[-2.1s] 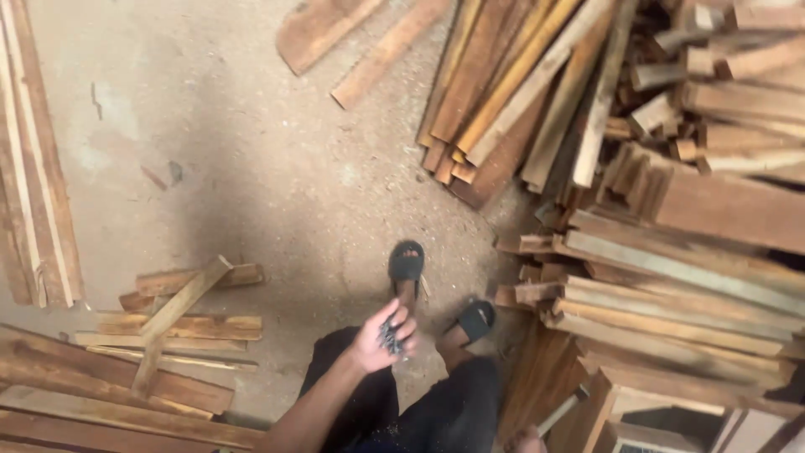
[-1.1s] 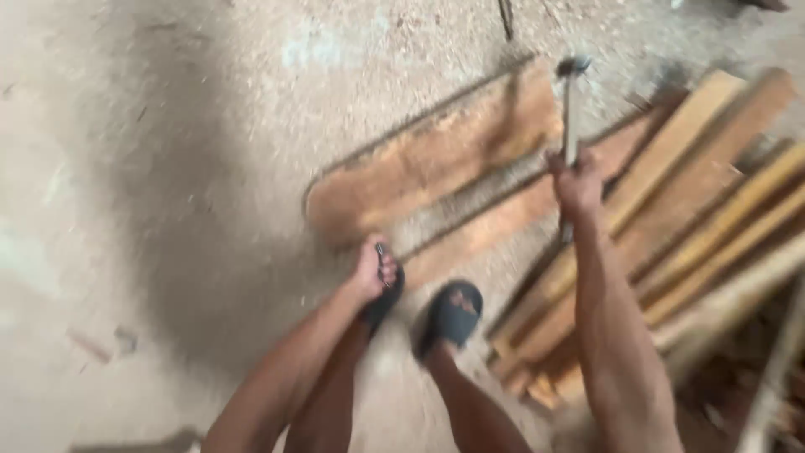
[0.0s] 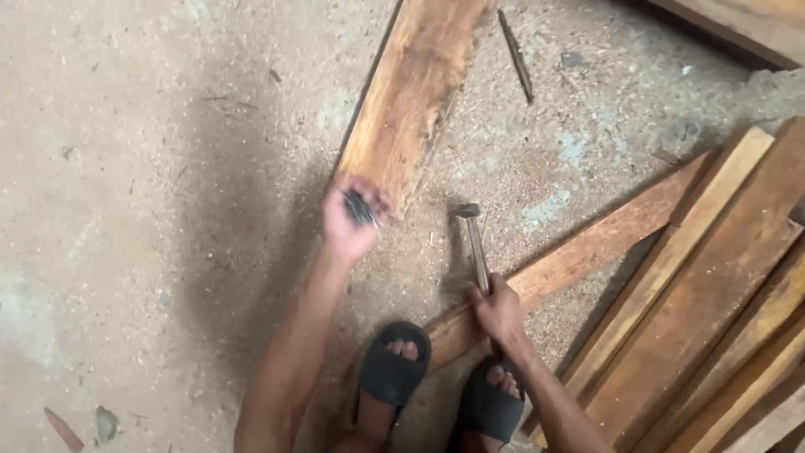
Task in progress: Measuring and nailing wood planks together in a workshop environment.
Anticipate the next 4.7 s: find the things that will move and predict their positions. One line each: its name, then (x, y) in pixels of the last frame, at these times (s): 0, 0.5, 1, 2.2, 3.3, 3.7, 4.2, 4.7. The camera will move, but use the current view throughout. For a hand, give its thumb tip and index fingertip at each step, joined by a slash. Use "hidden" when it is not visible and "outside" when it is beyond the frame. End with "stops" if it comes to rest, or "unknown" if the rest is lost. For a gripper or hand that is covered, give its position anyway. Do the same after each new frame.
hammer with wooden handle: (478, 255) (488, 269) (490, 265) (513, 252) (511, 251) (510, 251) (507, 266) (519, 266)
bunch of nails: (360, 208) (407, 237) (453, 266) (470, 284) (471, 275) (435, 262) (433, 266) (431, 246)
wide rough-edged plank: (415, 88) (410, 108) (440, 152) stops
left hand: (348, 169)/(362, 183) (330, 170)/(334, 168) (447, 231)/(455, 243) (466, 253)/(476, 258) (459, 246)/(474, 256) (424, 237)/(433, 242) (442, 254)/(443, 245) (459, 286)/(460, 289)
right hand: (470, 287)/(479, 288) (482, 300)/(502, 287) (500, 253)/(496, 240) (513, 260)/(507, 246) (514, 257)/(486, 250) (515, 258)/(498, 249) (486, 315)/(512, 305) (511, 306)/(524, 303)

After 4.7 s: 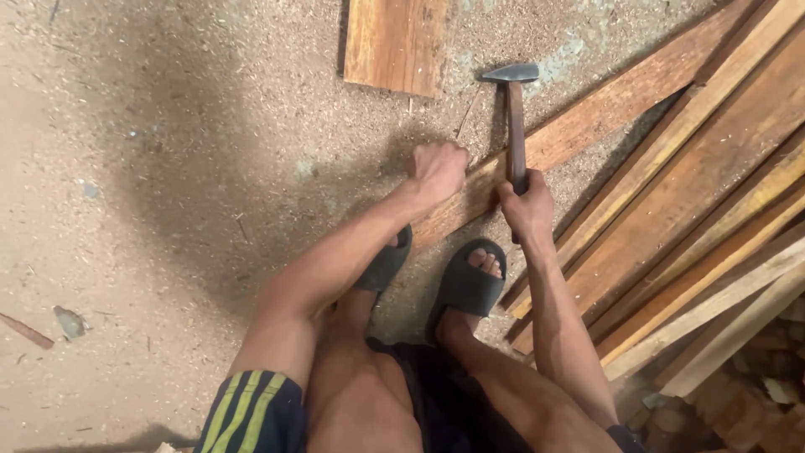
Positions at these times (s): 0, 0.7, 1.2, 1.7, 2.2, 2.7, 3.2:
hammer with wooden handle: (516, 135) (499, 132) (474, 124) (501, 145) (507, 163) (495, 163) (473, 117)
bunch of nails: (411, 115) (406, 85) (407, 92) (415, 81) (406, 87) (372, 64) hidden
left hand: (444, 165)/(446, 169) (436, 80)/(434, 78) (427, 78)/(428, 86) (434, 70)/(442, 75) (412, 65)/(417, 55) (394, 63)/(390, 61) (401, 76)/(402, 76)
right hand: (504, 182)/(518, 178) (498, 182)/(499, 191) (489, 174)/(495, 188) (499, 188)/(507, 200) (503, 201)/(509, 214) (492, 205)/(496, 219) (478, 168)/(484, 179)

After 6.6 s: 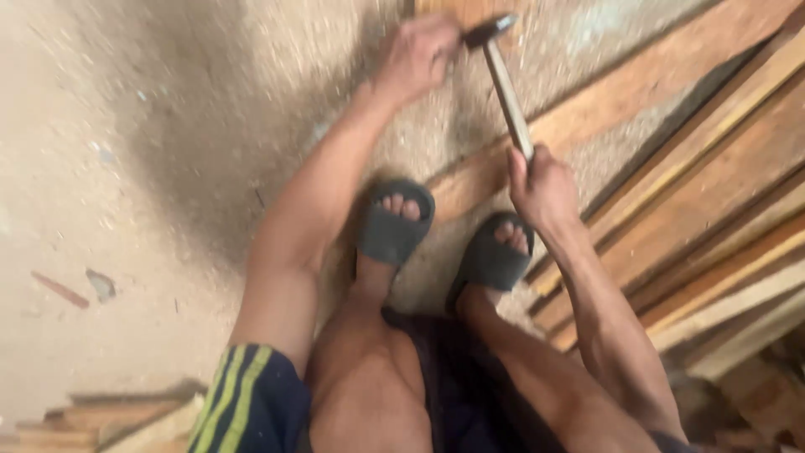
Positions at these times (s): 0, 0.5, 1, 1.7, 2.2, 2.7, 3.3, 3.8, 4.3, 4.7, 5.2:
hammer with wooden handle: (508, 98) (515, 132) (514, 149) (554, 110) (610, 126) (650, 182) (556, 196) (537, 191) stops
bunch of nails: hidden (400, 10) hidden hidden hidden hidden (384, 66) (420, 115) (409, 117) (383, 112) (416, 119)
wide smooth reddish-brown plank: hidden hidden hidden hidden hidden hidden (599, 358) (599, 358) (599, 358) (599, 358) (616, 396)
bundle of narrow wooden slats: (723, 271) (723, 271) (723, 271) (723, 271) (723, 271) (723, 271) (723, 271) (723, 271) outside outside outside
left hand: (450, 38)/(449, 47) outside outside/(466, 12) (489, 46)/(488, 46) unknown
right hand: (519, 148)/(533, 157) (511, 172)/(516, 183) (512, 193)/(518, 209) (542, 166)/(548, 176) (550, 172)/(548, 172) (527, 166)/(532, 183) (545, 224)/(534, 234) (637, 215)/(715, 237) (667, 285)/(778, 306) (742, 376)/(755, 376) (648, 385)/(646, 386)

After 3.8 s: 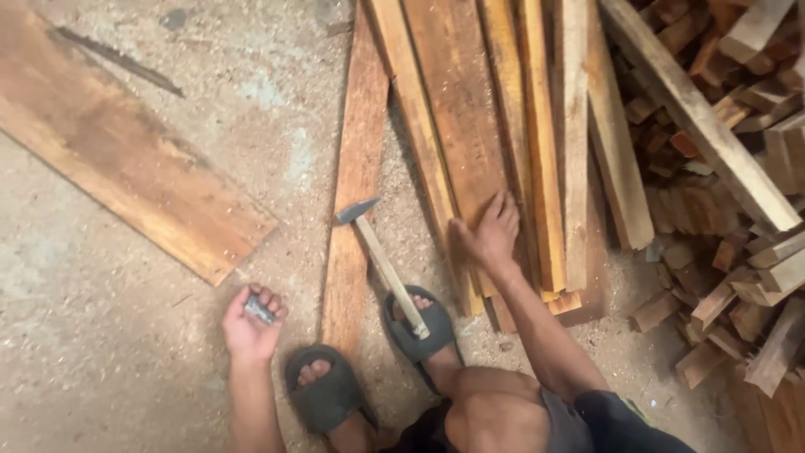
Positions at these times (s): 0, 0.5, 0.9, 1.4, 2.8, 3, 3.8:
bunch of nails: (259, 310) (256, 317) (237, 331) (258, 315) hidden hidden hidden
wide smooth reddish-brown plank: (585, 296) (585, 296) (585, 296) (623, 314) hidden (655, 167) (402, 224)
bundle of narrow wooden slats: (541, 120) (547, 133) (618, 155) stops
left hand: (244, 288)/(253, 291) (240, 296)/(249, 300) (217, 313)/(228, 318) (240, 295)/(250, 305) (240, 297)/(248, 297) (313, 278)/(320, 274) (228, 270)/(226, 262)
right hand: (448, 219)/(498, 186) (518, 233)/(577, 183) (652, 221)/(662, 211) (623, 286)/(629, 285) unknown

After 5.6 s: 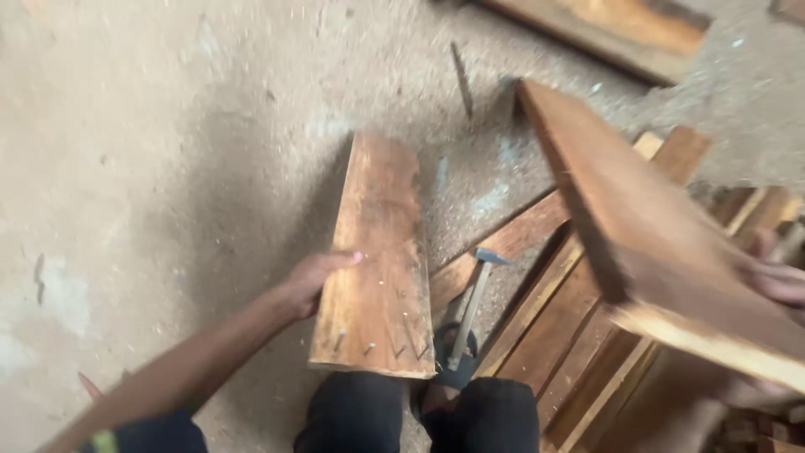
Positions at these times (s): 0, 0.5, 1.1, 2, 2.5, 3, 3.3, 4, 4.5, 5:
hammer with wooden handle: (473, 306) (473, 306) (473, 306) (620, 303) hidden hidden hidden hidden hidden hidden
wide smooth reddish-brown plank: hidden outside (728, 218) (517, 300) hidden hidden hidden hidden hidden hidden
left hand: (354, 259)/(362, 265) outside unknown

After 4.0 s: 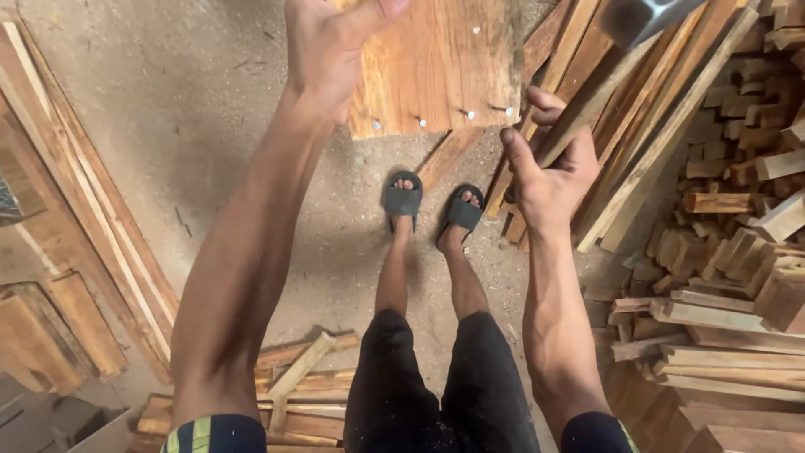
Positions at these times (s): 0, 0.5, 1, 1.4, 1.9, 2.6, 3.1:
hammer with wooden handle: (591, 98) (614, 88) (610, 115) (591, 118) (642, 102) (687, 89) (621, 167)
wide rough-edged plank: (434, 57) (451, 56) (490, 55) (508, 28) (501, 46) (470, 64) (459, 38)
left hand: outside outside/(374, 7) unknown
right hand: (505, 134)/(534, 119) (517, 106)/(548, 103) (547, 104)/(566, 111) (550, 93)/(571, 105) (554, 99)/(570, 112) (588, 136)/(619, 128) (644, 251)/(645, 250)

